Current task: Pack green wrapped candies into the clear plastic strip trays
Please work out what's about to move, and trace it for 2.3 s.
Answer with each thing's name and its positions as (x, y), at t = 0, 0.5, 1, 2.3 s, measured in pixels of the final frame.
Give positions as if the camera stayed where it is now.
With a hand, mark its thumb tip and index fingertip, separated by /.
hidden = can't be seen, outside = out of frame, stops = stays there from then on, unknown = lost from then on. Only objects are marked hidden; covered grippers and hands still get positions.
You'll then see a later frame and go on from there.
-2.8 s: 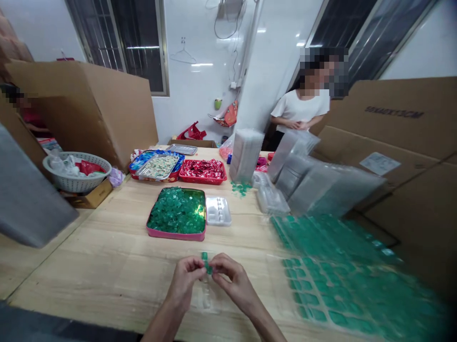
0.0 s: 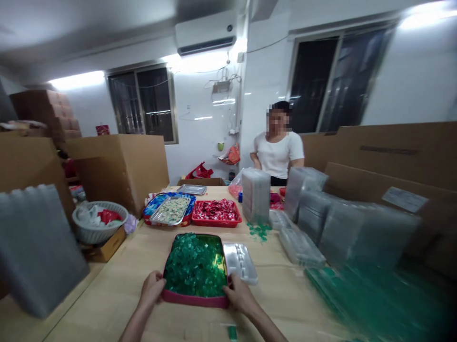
pink square tin of green candies: (196, 269) (196, 269) (197, 270) (250, 254)

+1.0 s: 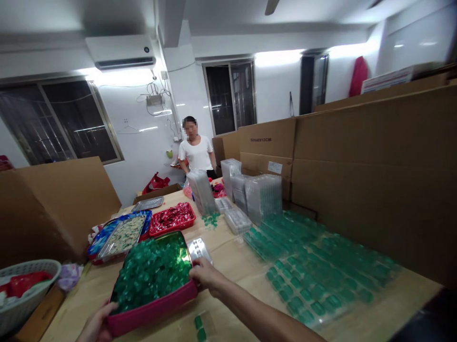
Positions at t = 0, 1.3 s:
pink square tin of green candies: (153, 282) (193, 245)
left hand: (118, 309)/(116, 295) (164, 260)/(162, 250)
right hand: (192, 278)/(189, 268) (226, 250)/(227, 247)

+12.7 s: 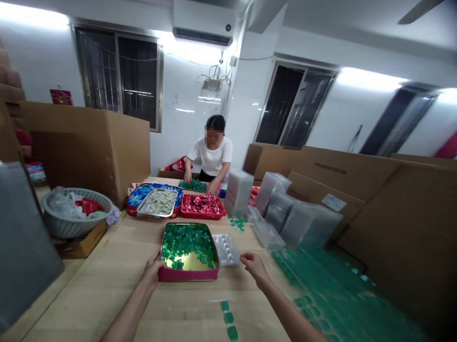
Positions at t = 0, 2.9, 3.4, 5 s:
handful of green wrapped candies: hidden hidden (195, 232) (197, 177)
left hand: (165, 264)/(166, 250) (188, 201)/(191, 204) (187, 243)/(187, 234) (196, 179)/(195, 176)
right hand: (241, 259)/(240, 260) (202, 174)/(197, 177) (211, 237)/(203, 225) unknown

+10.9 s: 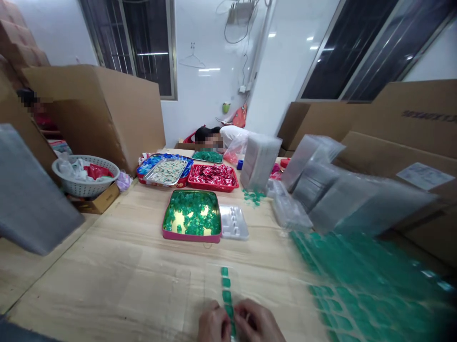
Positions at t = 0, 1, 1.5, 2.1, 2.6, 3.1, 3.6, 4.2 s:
green wrapped candy: (233, 328) (222, 321) stops
green wrapped candy: hidden (190, 257) (179, 267) (179, 272) (183, 271) stops
green wrapped candy: hidden hidden hidden hidden (193, 225) (178, 267) (178, 285) (180, 279)
left hand: (227, 327)/(231, 330) (191, 260)/(190, 254) (178, 264)/(174, 264) (176, 269)/(178, 276) (179, 261)/(181, 266) (180, 267)/(180, 259) (176, 285)/(181, 286) (179, 252)/(183, 255)

